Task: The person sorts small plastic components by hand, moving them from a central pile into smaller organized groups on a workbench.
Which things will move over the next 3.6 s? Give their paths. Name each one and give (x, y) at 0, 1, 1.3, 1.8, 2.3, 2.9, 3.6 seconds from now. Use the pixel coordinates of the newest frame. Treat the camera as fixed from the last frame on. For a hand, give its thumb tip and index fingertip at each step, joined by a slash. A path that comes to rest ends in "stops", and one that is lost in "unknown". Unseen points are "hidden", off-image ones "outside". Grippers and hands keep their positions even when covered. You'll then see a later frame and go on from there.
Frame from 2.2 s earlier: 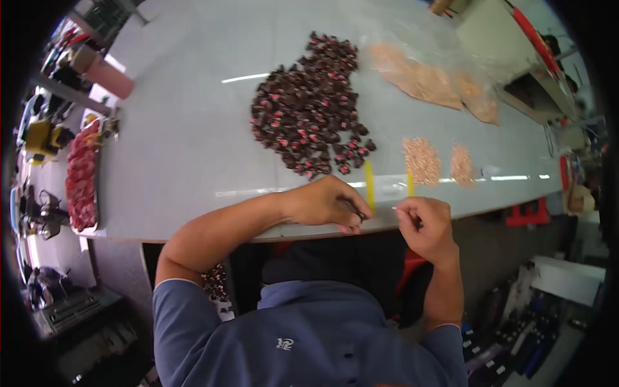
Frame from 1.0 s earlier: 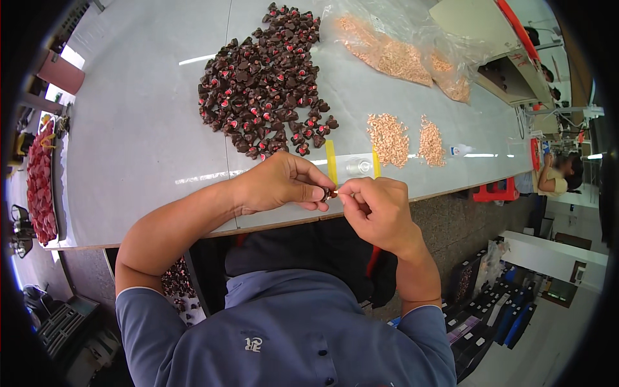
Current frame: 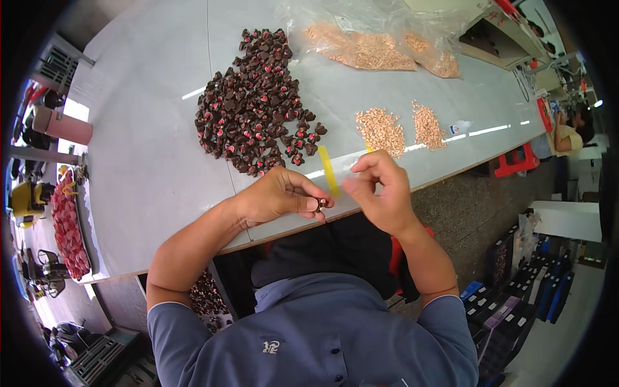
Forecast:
dark brown plastic toy piece: (321, 204) (123, 194) stops
dark brown plastic toy piece: hidden hidden hidden hidden (290, 198) (303, 209) (318, 211)
tiny beige plastic part: hidden hidden hidden hidden hidden (392, 170) (326, 204)
left hand: (318, 204)/(325, 199) (129, 192)/(111, 184) (242, 179)/(239, 159) (248, 180)/(246, 176) (290, 197)/(294, 181) (310, 208)/(318, 197) (320, 207)/(323, 206)
right hand: (345, 185)/(357, 176) (396, 160)/(401, 160) (399, 160)/(404, 162) (398, 154)/(400, 153) (382, 158)/(387, 157) (393, 173)/(399, 170) (331, 204)/(336, 199)

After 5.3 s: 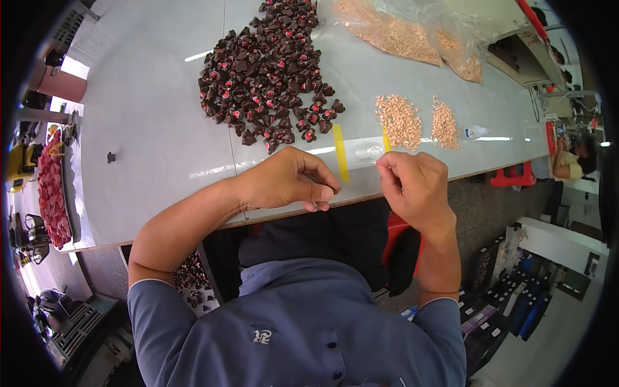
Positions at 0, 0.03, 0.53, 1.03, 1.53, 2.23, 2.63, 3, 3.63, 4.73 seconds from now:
dark brown plastic toy piece: hidden hidden (335, 181) (334, 174) (332, 174) (332, 177) (334, 179) (333, 181) (333, 192) (333, 200)
tiny beige plastic part: (375, 162) (379, 158) (380, 151) (344, 177) (337, 175) hidden hidden hidden hidden hidden
tiny beige plastic part: hidden hidden hidden hidden hidden hidden hidden (432, 144) (356, 186) (335, 193)
left hand: (333, 194)/(334, 190) (333, 194)/(335, 189) (336, 183)/(343, 177) (333, 175)/(340, 169) (331, 176)/(337, 169) (325, 179)/(331, 171) (326, 178)/(332, 171) (327, 181)/(330, 175) (333, 189)/(335, 188) (335, 196)/(333, 197)
right hand: (381, 168)/(384, 166) (386, 163)/(389, 162) (388, 154)/(392, 153) (359, 177)/(359, 176) (345, 180)/(348, 180) (442, 152)/(445, 149) (438, 149)/(439, 148) (437, 147)/(440, 148) (366, 184)/(372, 183) (344, 192)/(346, 191)

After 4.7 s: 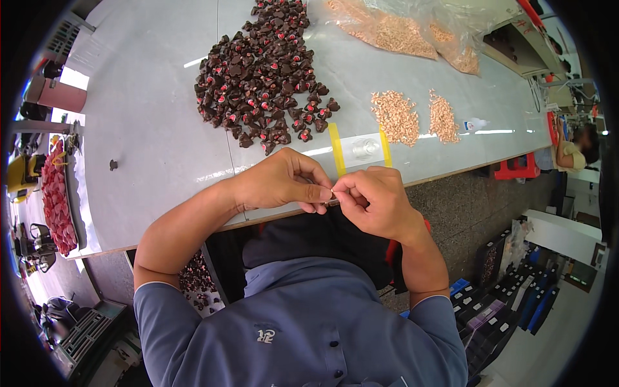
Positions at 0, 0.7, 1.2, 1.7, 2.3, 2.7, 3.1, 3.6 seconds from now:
dark brown plastic toy piece: (328, 198) (330, 189) (328, 185) (332, 183) (327, 189) (324, 183) (158, 115) (107, 165)
tiny beige plastic part: (332, 192) (376, 145) (349, 173) (337, 181) (331, 187) (321, 185) hidden hidden
left hand: (331, 194)/(329, 196) (333, 187)/(336, 183) (330, 181)/(337, 178) (331, 181)/(336, 178) (327, 187)/(331, 187) (318, 176)/(326, 174) (172, 116)/(164, 100) (174, 146)/(165, 132)
right hand: (340, 191)/(342, 189) (385, 149)/(388, 150) (364, 172)/(363, 172) (346, 181)/(348, 181) (336, 179)/(353, 170) (429, 141)/(430, 140) (423, 143)/(426, 139) (415, 140)/(417, 138)

